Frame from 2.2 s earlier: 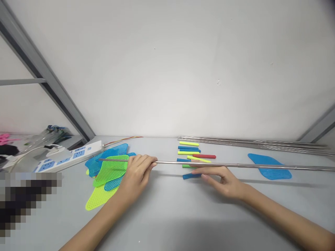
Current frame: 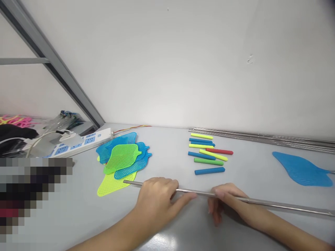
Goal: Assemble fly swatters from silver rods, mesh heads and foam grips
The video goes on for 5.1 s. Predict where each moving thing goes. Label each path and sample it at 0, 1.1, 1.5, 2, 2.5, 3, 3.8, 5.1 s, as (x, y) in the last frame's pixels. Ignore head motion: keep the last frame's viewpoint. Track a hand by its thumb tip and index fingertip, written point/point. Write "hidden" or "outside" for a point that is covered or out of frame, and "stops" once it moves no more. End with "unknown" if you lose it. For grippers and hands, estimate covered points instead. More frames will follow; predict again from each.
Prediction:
silver telescopic rod: (241, 199) (248, 226) (249, 227) (249, 227) (252, 221) (253, 218) (252, 229) (252, 237)
left hand: (193, 194)/(170, 202) (202, 211)/(187, 222) (199, 214)/(190, 225) (200, 216)/(191, 226) (199, 200)/(182, 196) (192, 193)/(175, 191) (194, 205)/(175, 207) (199, 221)/(181, 221)
right hand: (214, 188)/(212, 218) (207, 209)/(217, 241) (206, 208)/(218, 240) (206, 210)/(220, 241) (209, 197)/(222, 225) (211, 192)/(223, 218) (208, 210)/(220, 237) (209, 220)/(220, 247)

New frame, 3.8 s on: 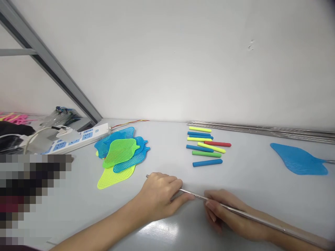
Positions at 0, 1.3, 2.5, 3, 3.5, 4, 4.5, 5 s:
silver telescopic rod: (246, 215) (246, 222) (247, 220) (248, 207) (247, 197) (251, 196) (252, 193) (250, 205)
left hand: (191, 195)/(173, 198) (196, 209)/(179, 210) (200, 215)/(186, 219) (194, 196)/(179, 198) (178, 176)/(172, 175) (171, 169)/(167, 173) (174, 171)/(171, 176) (176, 175)/(170, 183)
right hand: (204, 199)/(216, 223) (205, 208)/(216, 232) (204, 210)/(218, 234) (204, 193)/(212, 216) (207, 179)/(213, 202) (207, 177)/(214, 198) (212, 174)/(215, 201) (212, 184)/(210, 213)

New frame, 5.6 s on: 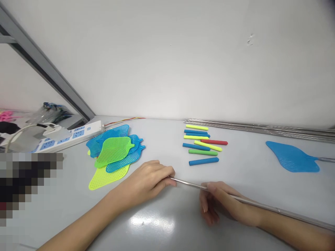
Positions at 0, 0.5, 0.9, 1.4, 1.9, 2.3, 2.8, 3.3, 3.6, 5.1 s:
silver telescopic rod: (248, 202) (247, 199) (247, 200) (246, 197) (245, 191) (247, 190) (253, 192) (253, 202) (256, 204) (244, 223)
left hand: (175, 181)/(169, 184) (177, 183)/(171, 184) (175, 180)/(174, 172) (165, 166)/(166, 163) (160, 157)/(161, 160) (157, 155)/(157, 161) (162, 164)/(163, 169) (164, 167)/(160, 175) (171, 171)/(166, 181) (172, 216)/(185, 201)
right hand: (208, 181)/(206, 213) (208, 180)/(207, 213) (206, 181)/(204, 211) (204, 181)/(205, 212) (206, 176)/(207, 205) (208, 173)/(210, 203) (210, 173)/(211, 203) (211, 177)/(210, 210) (209, 180)/(208, 212) unknown

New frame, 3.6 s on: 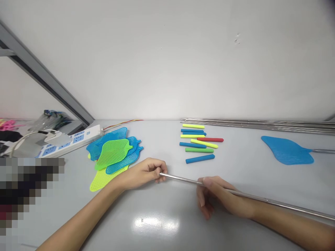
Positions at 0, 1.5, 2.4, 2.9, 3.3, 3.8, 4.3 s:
silver telescopic rod: (247, 196) (229, 212) (251, 199) (238, 217) (241, 215) (247, 207) (242, 201)
left hand: (167, 170)/(163, 179) (165, 210)/(178, 196) (174, 176)/(173, 184) (176, 193)/(173, 206) (183, 205)/(177, 216) (185, 203)/(185, 211) (181, 193)/(181, 195)

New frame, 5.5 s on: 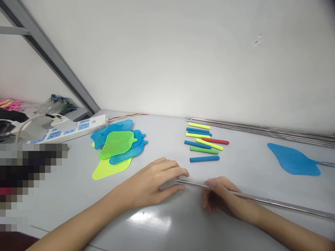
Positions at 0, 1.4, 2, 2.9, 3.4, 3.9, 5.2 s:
silver telescopic rod: (254, 198) (255, 196) (251, 195) (253, 199) (256, 203) (259, 206) (260, 208)
left hand: (182, 188)/(189, 179) (184, 188)/(180, 190) (184, 188)/(179, 191) (187, 190)/(182, 194) (190, 191)/(183, 197) (194, 197)/(184, 201) (194, 195)/(186, 202)
right hand: (206, 179)/(207, 211) (204, 182)/(206, 213) (204, 185)/(204, 212) (203, 188)/(203, 214) (203, 189)/(203, 216) (201, 193)/(202, 220) (201, 192)/(200, 219)

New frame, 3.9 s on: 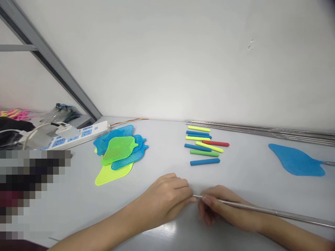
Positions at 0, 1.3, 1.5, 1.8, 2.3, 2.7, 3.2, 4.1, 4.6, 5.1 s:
silver telescopic rod: (260, 209) (261, 211) (262, 213) (261, 211) (262, 215) (262, 213) (258, 205) (257, 195) (258, 195) (258, 199)
left hand: (194, 201)/(186, 205) (195, 199)/(187, 206) (195, 199)/(188, 205) (195, 200)/(188, 207) (194, 201)/(186, 210) (195, 204)/(195, 205) (192, 201)/(194, 203) (185, 193)/(179, 203) (189, 200)/(189, 197) (187, 190)/(175, 198)
right hand: (201, 197)/(203, 224) (201, 195)/(202, 224) (202, 197)/(203, 226) (202, 196)/(202, 228) (201, 199)/(202, 229) (201, 199)/(203, 226) (200, 205)/(204, 220) (201, 189)/(202, 210) (201, 190)/(202, 210) (200, 188)/(200, 206)

